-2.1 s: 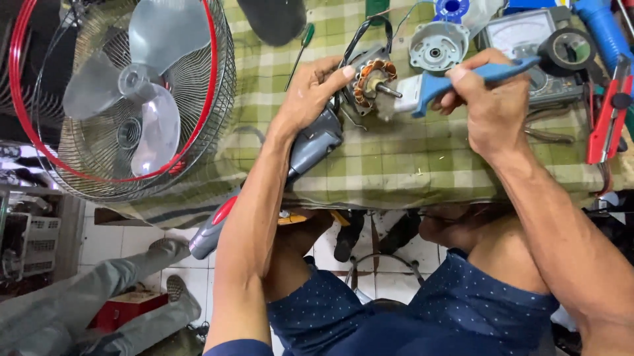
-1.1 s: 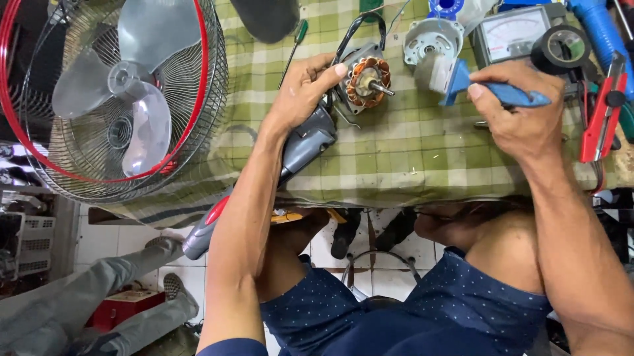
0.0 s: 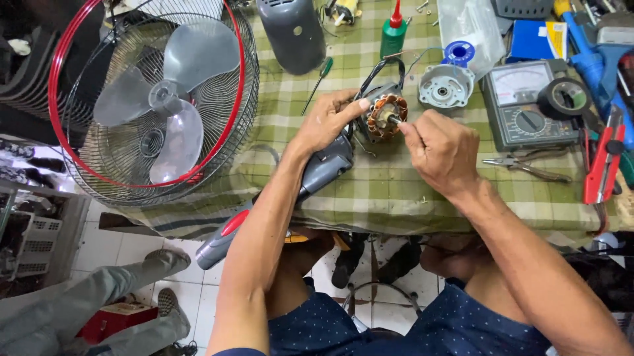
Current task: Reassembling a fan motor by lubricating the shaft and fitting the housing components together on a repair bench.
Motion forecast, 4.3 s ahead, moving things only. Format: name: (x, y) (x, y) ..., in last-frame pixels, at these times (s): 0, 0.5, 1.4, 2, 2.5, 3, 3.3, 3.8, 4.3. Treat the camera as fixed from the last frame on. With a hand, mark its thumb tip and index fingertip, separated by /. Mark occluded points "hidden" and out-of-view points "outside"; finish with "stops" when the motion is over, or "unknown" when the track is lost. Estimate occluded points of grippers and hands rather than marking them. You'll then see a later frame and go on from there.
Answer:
fan motor with copper windings and shaft: (383, 112) (383, 110) (387, 113) (391, 122) (388, 118) (388, 115) (386, 116) (382, 114) (379, 109)
left hand: (364, 103)/(365, 93) (362, 102)/(364, 94) (380, 120)/(380, 100) (396, 151)/(379, 88) (384, 127)/(383, 99) (373, 105)/(367, 118) (376, 106)/(377, 114) (370, 105)/(364, 117) (367, 99)/(365, 113)
right hand: (400, 126)/(423, 144) (400, 128)/(413, 132) (421, 93)/(393, 86) (428, 87)/(392, 95) (426, 100)/(394, 99) (419, 102)/(397, 95) (403, 89)/(392, 94) (415, 131)/(412, 129) (357, 168)/(359, 152)

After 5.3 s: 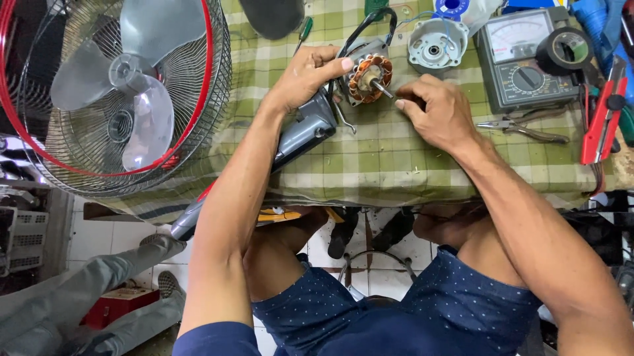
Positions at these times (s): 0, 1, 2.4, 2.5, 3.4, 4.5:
fan motor with copper windings and shaft: (368, 73) (365, 72) (371, 78) (371, 80) (375, 86) (378, 72)
grey fan neck column with red accent: (255, 175) (255, 175) (251, 174) (250, 174) (247, 174) (254, 150)
left hand: (354, 63)/(356, 76) (351, 63)/(354, 75) (370, 99)/(370, 61) (371, 105)/(370, 63) (350, 85)/(343, 66) (377, 97)/(359, 51)
right hand: (397, 103)/(399, 93) (402, 30)/(412, 33) (392, 59)/(379, 54) (388, 59)/(381, 49) (384, 63)/(374, 59) (397, 52)/(390, 51)

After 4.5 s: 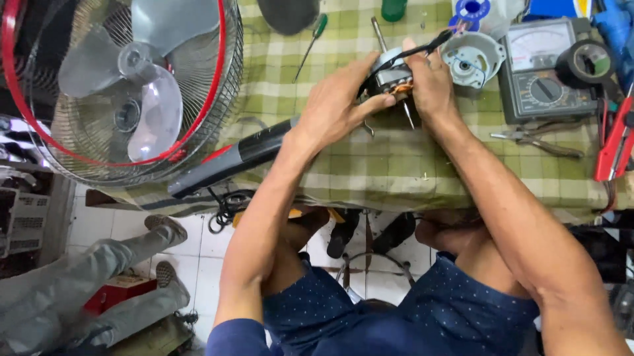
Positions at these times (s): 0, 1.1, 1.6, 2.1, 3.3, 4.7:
left hand: (391, 101)/(376, 53) (384, 58)/(389, 58) (385, 57)/(384, 67) (385, 56)/(386, 66) (387, 60)/(391, 56) (391, 56)/(395, 51)
right hand: (413, 55)/(406, 54) (424, 59)/(417, 50) (399, 97)/(417, 110) (402, 91)/(419, 112) (365, 95)/(422, 51) (389, 116)/(435, 47)

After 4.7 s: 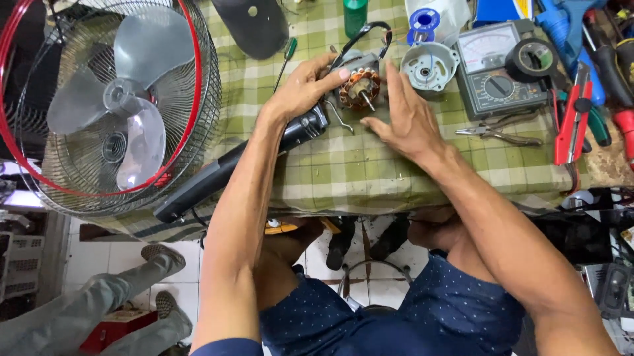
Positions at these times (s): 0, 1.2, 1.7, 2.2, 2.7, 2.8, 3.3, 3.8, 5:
left hand: (349, 70)/(356, 66) (343, 71)/(337, 58) (345, 70)/(341, 57) (345, 71)/(347, 57) (347, 70)/(351, 61) (346, 70)/(346, 57) (342, 71)/(336, 55) (344, 72)/(342, 57) (337, 66)/(345, 61)
right hand: (359, 124)/(390, 59) (389, 41)/(392, 32) (439, 16)/(445, 21) unknown

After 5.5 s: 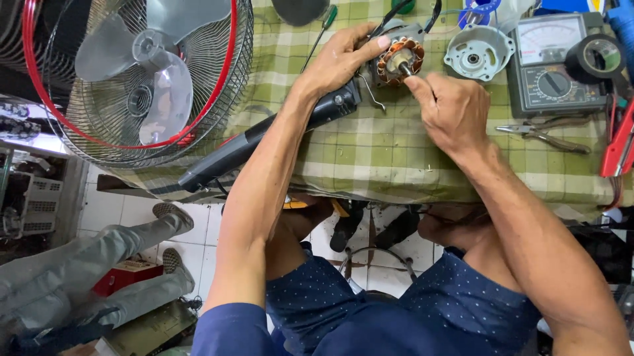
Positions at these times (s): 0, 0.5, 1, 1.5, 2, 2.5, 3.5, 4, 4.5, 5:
left hand: (387, 40)/(392, 33) (388, 40)/(395, 36) (390, 38)/(397, 35) (390, 42)/(394, 44) (394, 51)/(391, 27) (396, 67)/(390, 30) (396, 66)/(395, 33) (399, 74)/(394, 31) (389, 65)/(386, 26) (389, 63)/(384, 27)
right hand: (409, 81)/(429, 106) (409, 81)/(423, 88) (413, 73)/(422, 89) (406, 78)/(425, 99) (400, 77)/(440, 36) (407, 29)/(407, 29) (392, 48)/(387, 42) (407, 64)/(400, 69) (360, 94)/(354, 77) (357, 91)/(352, 78)

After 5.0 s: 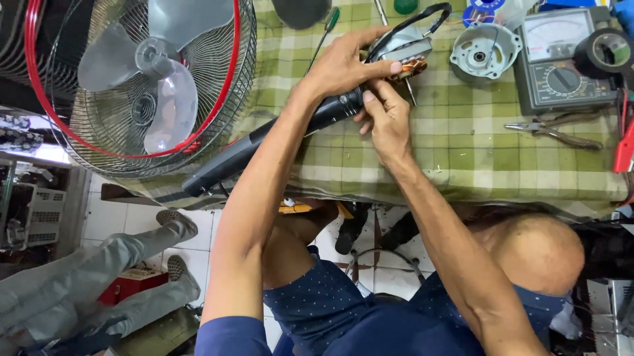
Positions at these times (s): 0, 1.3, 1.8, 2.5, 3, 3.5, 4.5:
left hand: (398, 65)/(391, 28) (342, 118)/(332, 74) (342, 114)/(333, 79) (343, 111)/(335, 79) (343, 111)/(327, 84) (344, 112)/(326, 86) (353, 110)/(333, 72)
right hand: (366, 93)/(359, 80) (363, 58)/(369, 69) (361, 61)/(370, 69) (359, 61)/(373, 73) (363, 65)/(369, 71) (361, 63)/(373, 67) (364, 61)/(373, 74)

